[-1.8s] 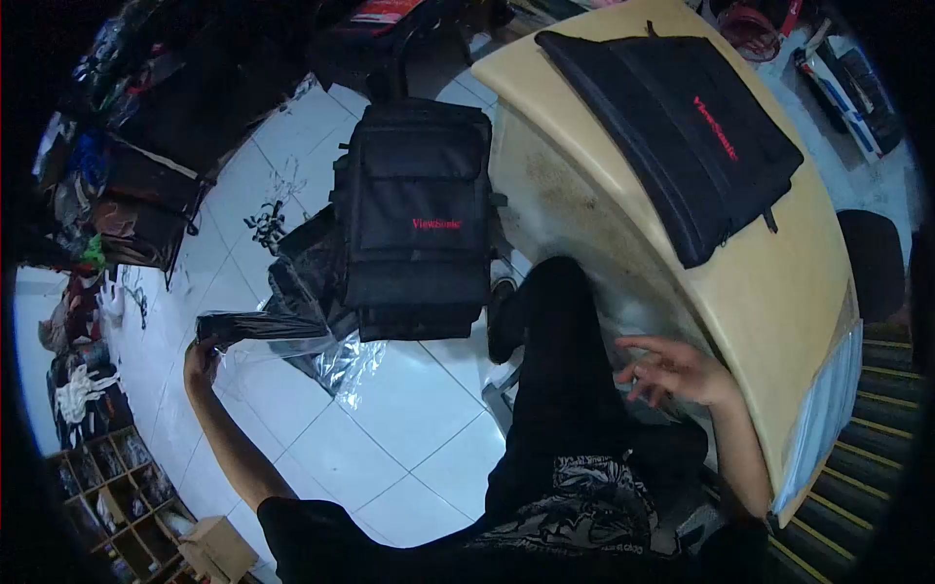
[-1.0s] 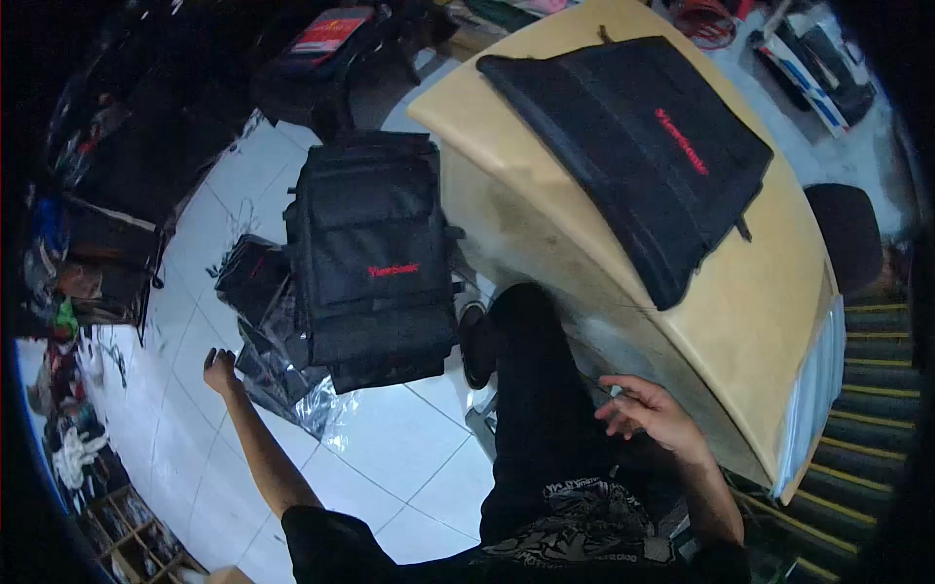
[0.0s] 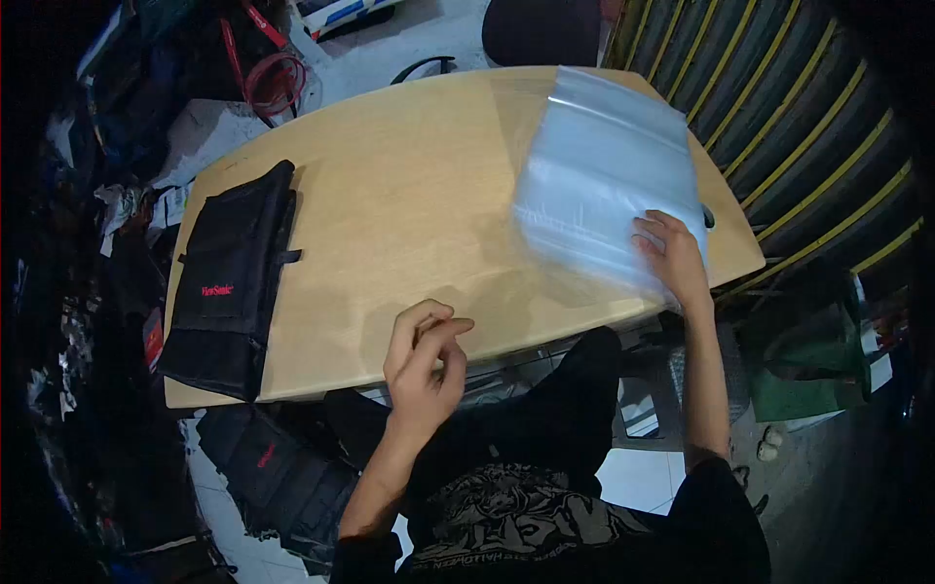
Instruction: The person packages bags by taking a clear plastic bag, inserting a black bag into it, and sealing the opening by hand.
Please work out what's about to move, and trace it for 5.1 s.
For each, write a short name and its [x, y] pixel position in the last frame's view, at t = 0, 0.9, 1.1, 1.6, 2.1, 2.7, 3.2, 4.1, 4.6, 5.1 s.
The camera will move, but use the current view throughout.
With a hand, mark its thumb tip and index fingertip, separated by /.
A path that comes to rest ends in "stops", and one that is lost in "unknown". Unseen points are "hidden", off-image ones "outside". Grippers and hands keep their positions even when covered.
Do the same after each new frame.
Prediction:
clear plastic bag: [606, 190] [611, 190] [617, 190] [629, 144] [679, 73] [749, 25] [779, 33] [536, 72] [404, 201] [378, 232]
left hand: [441, 337]/[460, 322] [478, 301]/[496, 288] [532, 256]/[550, 238] [595, 236]/[588, 225] [588, 223]/[586, 208] [597, 106]/[522, 66] [594, 119]/[594, 78] [346, 229]/[351, 218] [312, 342]/[318, 335] [332, 341]/[322, 337]
right hand: [638, 241]/[641, 222] [669, 161]/[678, 167] [677, 130]/[687, 144] [695, 88]/[697, 114] [751, 34]/[746, 21] unknown

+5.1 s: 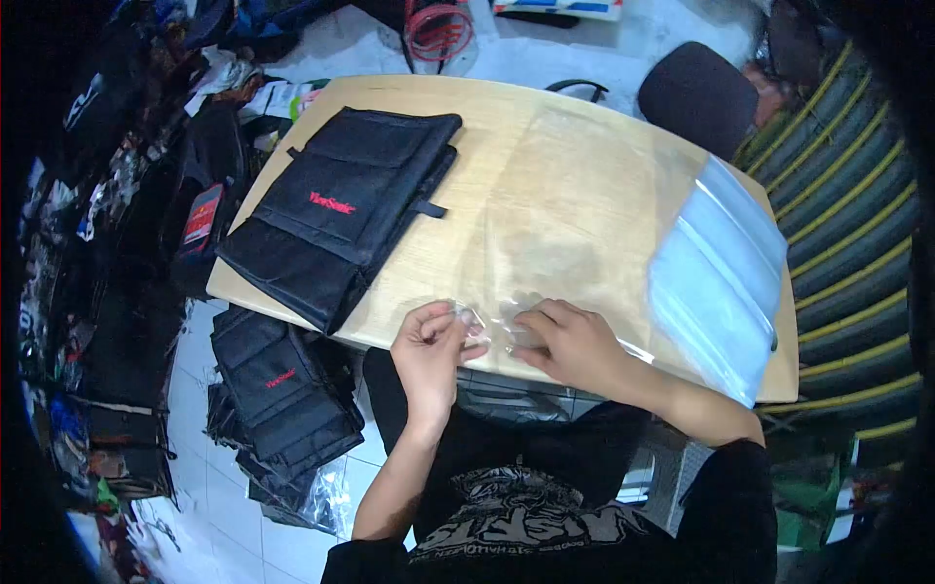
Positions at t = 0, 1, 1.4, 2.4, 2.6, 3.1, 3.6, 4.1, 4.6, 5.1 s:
clear plastic bag: [562, 241] [605, 241] [615, 252] [618, 260] [610, 251] [604, 246] [608, 246] [619, 256] [617, 251] [606, 250]
left hand: [464, 317]/[450, 307] [539, 290]/[530, 291] [561, 287]/[540, 296] [578, 274]/[580, 260] [594, 316]/[605, 300] [600, 325]/[609, 307] [623, 345]/[645, 326] [640, 391]/[665, 374] [655, 404]/[681, 388] [650, 406]/[682, 383]
right hand: [522, 350]/[524, 326] [627, 302]/[631, 267] [585, 338]/[588, 324] [596, 377]/[602, 348] [619, 287]/[602, 278] [626, 212]/[618, 203] [653, 185]/[629, 192] [675, 191]/[645, 192] [634, 189]/[660, 194] [607, 167]/[635, 166]

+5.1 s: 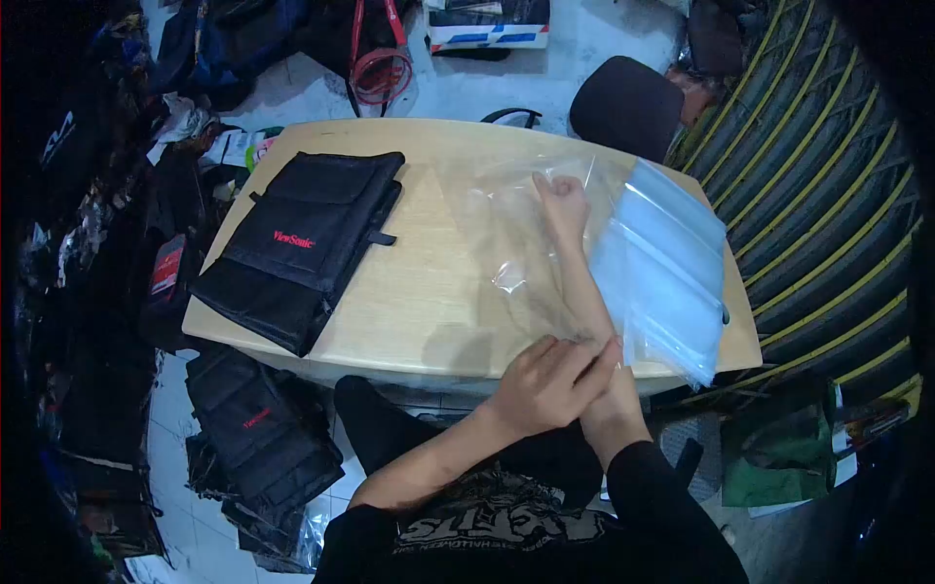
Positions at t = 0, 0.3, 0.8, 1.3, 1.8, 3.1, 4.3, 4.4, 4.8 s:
clear plastic bag: [533, 248] [531, 245] [534, 237] [527, 242] [521, 242] [495, 243] stops
black ViewSonic bag: [302, 244] [302, 244] [302, 244] [302, 244] [302, 244] [302, 244] [339, 307] [338, 301] [295, 217]
left hand: [594, 371]/[615, 342] [593, 381]/[614, 355] [597, 384]/[612, 362] [567, 348]/[589, 321] [570, 351]/[584, 327] [283, 290]/[277, 277] [252, 332]/[252, 306] [257, 321]/[253, 300] [284, 281]/[238, 204]
right hand: [534, 181]/[561, 178] [534, 175]/[573, 163] [532, 175]/[574, 159] [510, 229]/[541, 191] [497, 215]/[523, 183] [533, 418]/[519, 386] [412, 279]/[400, 215] [415, 273]/[402, 207] [317, 321]/[358, 153]

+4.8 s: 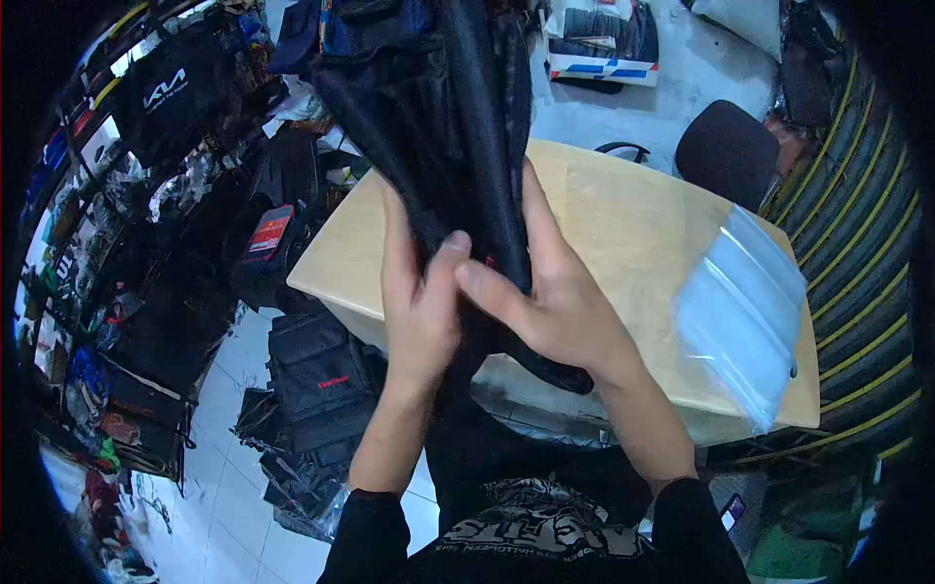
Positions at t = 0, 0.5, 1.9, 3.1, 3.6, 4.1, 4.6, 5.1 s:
clear plastic bag: [621, 255] hidden [630, 290] [629, 285] [633, 281] [634, 290] [629, 295] [627, 291]
black ViewSonic bag: [460, 190] [739, 261] [607, 440] [596, 414] [597, 412] [605, 439] [662, 444] [658, 429]
left hand: [448, 234]/[411, 168] [647, 248]/[653, 208] [619, 347]/[609, 345] [625, 337]/[628, 332] [623, 324]/[626, 319] [600, 256]/[604, 249] [608, 309]/[613, 301] [612, 311]/[611, 305]
right hand: [466, 272]/[522, 152] [770, 243]/[796, 218] [652, 476]/[664, 376] [629, 444]/[644, 343] [628, 446]/[645, 347] [636, 471]/[645, 381] [674, 532]/[750, 441] [655, 502]/[660, 444]

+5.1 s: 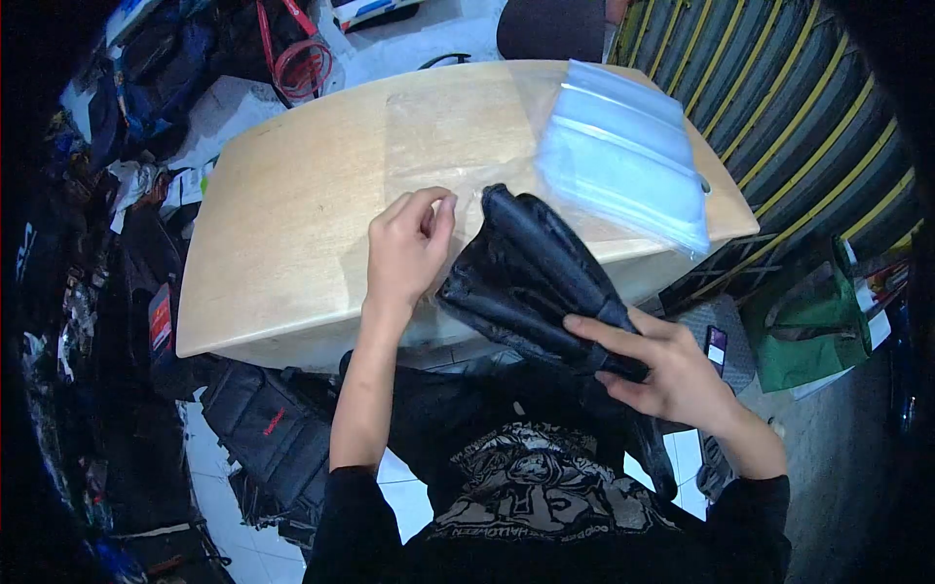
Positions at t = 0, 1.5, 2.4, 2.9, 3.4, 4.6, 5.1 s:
clear plastic bag: [465, 175] [473, 166] [465, 171] [447, 177] [452, 184] [449, 163] [451, 165]
black ViewSonic bag: [555, 299] [569, 317] [554, 304] [546, 305] [545, 297] [535, 280] [531, 275]
left hand: [449, 201]/[447, 195] [482, 251]/[490, 227] [411, 299]/[407, 288] [404, 326]/[410, 297] [442, 322]/[411, 303] [424, 296]/[419, 307] [451, 265]/[460, 238]
right hand: [613, 382]/[573, 316] [603, 236]/[598, 190] [605, 248]/[597, 197] [600, 249]/[596, 198] [600, 246]/[594, 193] [600, 226]/[584, 177] [600, 202]/[599, 186]

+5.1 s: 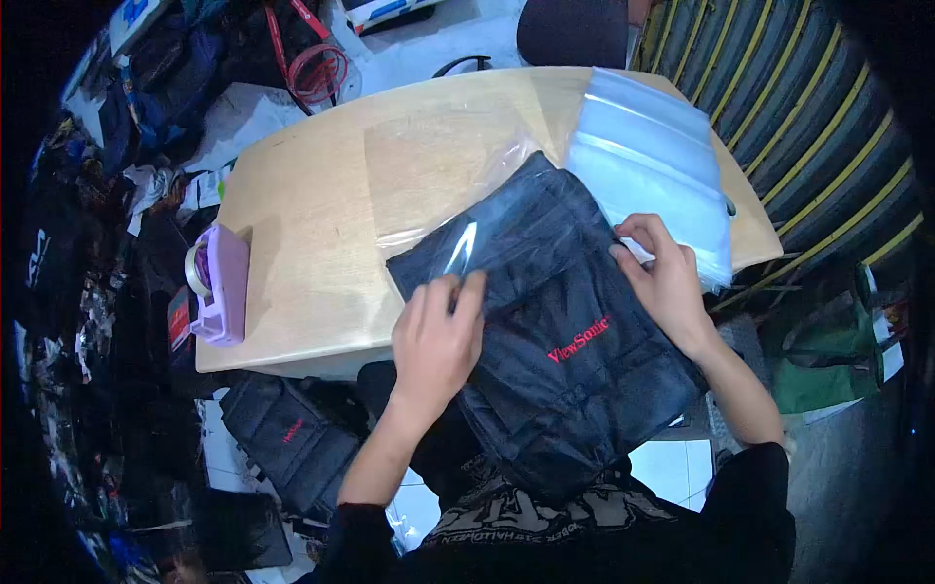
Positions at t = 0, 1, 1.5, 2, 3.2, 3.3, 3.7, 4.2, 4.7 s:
clear plastic bag: [467, 204] [486, 211] [474, 211] [470, 214] [469, 219] [475, 206] [475, 206] [464, 215] [442, 221]
black ViewSonic bag: [548, 321] [550, 302] [531, 273] [524, 261] [506, 220] [505, 211] [488, 208] [467, 189] [453, 186]
left hand: [468, 308]/[476, 283] [449, 333]/[447, 288] [461, 350]/[480, 306] [460, 332]/[468, 293] [484, 359]/[495, 309] [485, 357]/[498, 310] [461, 352]/[475, 310] [446, 377]/[463, 339] [537, 358]/[557, 308]
right hand: [622, 244]/[622, 225] [646, 323]/[637, 307] [641, 257]/[627, 251] [637, 327]/[624, 300] [600, 273]/[615, 248] [595, 262]/[605, 241] [555, 273]/[545, 272] [512, 237]/[498, 237] [486, 233]/[465, 244]

